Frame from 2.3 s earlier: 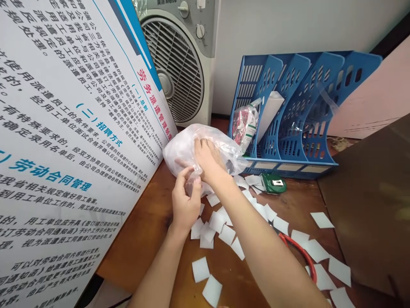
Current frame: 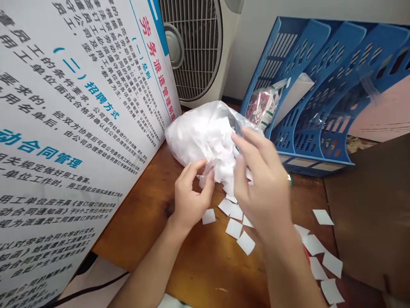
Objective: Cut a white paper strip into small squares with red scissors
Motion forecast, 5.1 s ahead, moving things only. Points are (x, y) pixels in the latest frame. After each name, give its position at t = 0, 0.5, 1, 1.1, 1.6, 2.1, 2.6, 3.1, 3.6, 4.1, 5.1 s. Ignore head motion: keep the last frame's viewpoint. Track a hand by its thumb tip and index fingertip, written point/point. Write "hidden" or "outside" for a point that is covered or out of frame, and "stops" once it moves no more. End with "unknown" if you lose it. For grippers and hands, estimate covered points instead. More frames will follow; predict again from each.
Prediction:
rolled white paper strip: (264, 212) (264, 212) (297, 208) (326, 203) (319, 184) stops
pile of white paper squares: (233, 214) (233, 214) (260, 199) (263, 198) (265, 204) (269, 198) (275, 206) (271, 203) (253, 214) (258, 223) (240, 216)
left hand: (213, 175)/(212, 164) (216, 235)/(219, 210) (252, 238)/(250, 199) (253, 235)/(251, 198) (252, 225)/(246, 186) (262, 224)/(256, 186) (263, 230)/(255, 196) (252, 219)/(252, 197) (225, 225)/(224, 198) (235, 235)/(235, 203) (222, 215)/(217, 185)
right hand: (239, 163)/(232, 139) (251, 268)/(238, 243) (295, 209)/(308, 196) (322, 207)/(350, 195) (263, 187)/(256, 179) (296, 183)/(298, 176) (266, 193)/(257, 185) (266, 194)/(263, 180) (235, 200)/(234, 186) (270, 232)/(269, 220) (230, 203)/(221, 192)

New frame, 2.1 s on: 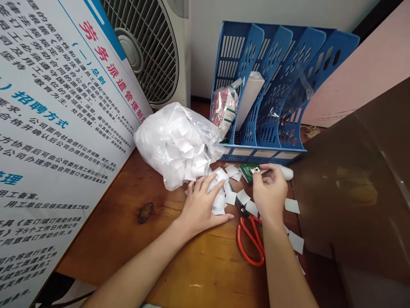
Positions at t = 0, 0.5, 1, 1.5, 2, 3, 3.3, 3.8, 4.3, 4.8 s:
plastic bag of paper squares: (176, 142) (176, 142) (176, 142) (176, 142) (176, 142) (176, 142) (177, 139) (168, 126) (173, 134) (177, 143)
pile of white paper squares: (219, 192) (223, 198) (221, 196) (199, 209) (204, 217) (188, 213) (187, 216) (188, 195) (196, 195) (188, 203)
left hand: (232, 216)/(224, 181) (232, 222)/(225, 191) (222, 213)/(223, 193) (198, 223)/(195, 197) (207, 232)/(206, 200) (195, 214)/(188, 185) (204, 222)/(190, 193) (203, 198)/(183, 162) (211, 196)/(201, 170) (192, 199)/(199, 189)
right hand: (258, 174)/(261, 167) (233, 187)/(224, 180) (234, 187)/(232, 175) (204, 197)/(204, 184) (235, 223)/(235, 211) (198, 201)/(191, 192) (200, 184)/(187, 166) (194, 166)/(179, 147) (196, 166)/(184, 157) (204, 216)/(202, 200)

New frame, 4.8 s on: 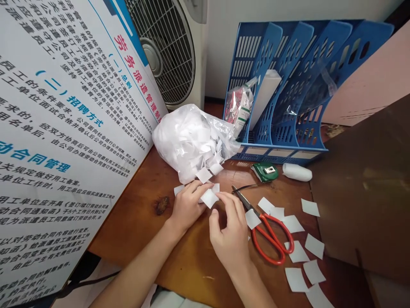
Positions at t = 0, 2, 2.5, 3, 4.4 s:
left hand: (206, 194)/(213, 185) (189, 157)/(179, 134) (183, 162)/(166, 139) (178, 160)/(162, 140) (182, 165)/(169, 148)
right hand: (218, 210)/(216, 194) (176, 196)/(164, 180) (193, 212)/(190, 212) (192, 219)/(187, 222) (217, 170)/(211, 160)

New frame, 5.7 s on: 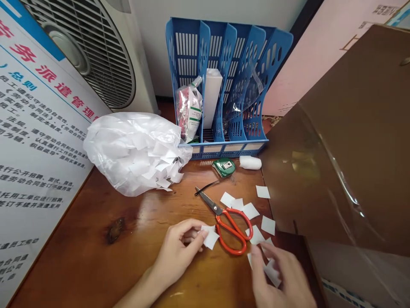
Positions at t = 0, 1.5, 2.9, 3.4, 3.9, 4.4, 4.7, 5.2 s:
bunch of white paper squares: (268, 259) (271, 245) (265, 244) (255, 210) (241, 203) (226, 199) (255, 208) (268, 232)
left hand: (209, 232)/(210, 235) (210, 237)/(213, 239) (210, 239)/(214, 239) (209, 239)/(213, 239) (210, 240)/(214, 240) (210, 240)/(214, 241) (210, 241)/(214, 242) (208, 234)/(209, 232)
right hand: (256, 247)/(263, 243) (267, 244)/(273, 244) (265, 245)/(268, 239) (256, 208)/(257, 205) (242, 202)/(237, 197) (227, 199)/(222, 192) (254, 209)/(246, 205) (268, 236)/(263, 225)

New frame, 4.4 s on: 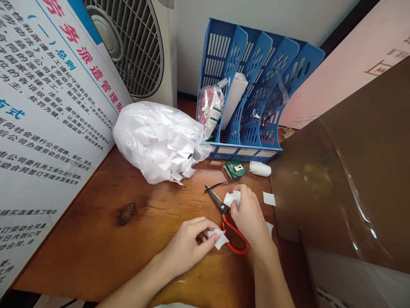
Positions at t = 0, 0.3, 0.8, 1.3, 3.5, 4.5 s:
small bunch of white paper squares: (218, 238) (217, 238) (215, 232) (199, 206) hidden hidden
bunch of white paper squares: (233, 198) (261, 211) (271, 235) (210, 211) (150, 141) hidden
left hand: (218, 235)/(221, 236) (218, 236)/(221, 237) (217, 229)/(217, 227) (199, 205)/(203, 204) (138, 174)/(129, 150) (147, 172)/(142, 153)
right hand: (235, 199)/(230, 191) (262, 212)/(253, 207) (273, 239)/(267, 228) (202, 212)/(202, 191) (127, 139)/(126, 130) (155, 145)/(154, 147)

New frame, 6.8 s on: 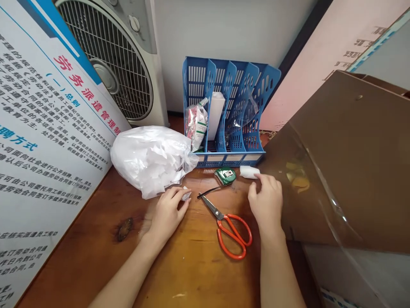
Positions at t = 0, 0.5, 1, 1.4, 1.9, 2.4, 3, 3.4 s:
rolled white paper strip: (250, 172) (247, 192) (198, 248) (183, 239) (182, 259) (238, 241) (188, 245) (207, 244)
left hand: (188, 199)/(191, 192) (200, 215)/(203, 201) (209, 258)/(207, 248) (174, 225)/(176, 216) (184, 282)/(174, 257) (172, 241)/(177, 240) (194, 241)/(197, 233) (181, 244)/(188, 238)
right hand: (255, 184)/(254, 176) (244, 193)/(246, 185) (220, 234)/(223, 228) (231, 237)/(229, 236) (240, 232)/(239, 229) (245, 241)/(245, 234) (200, 245)/(198, 232) (223, 247)/(216, 221)

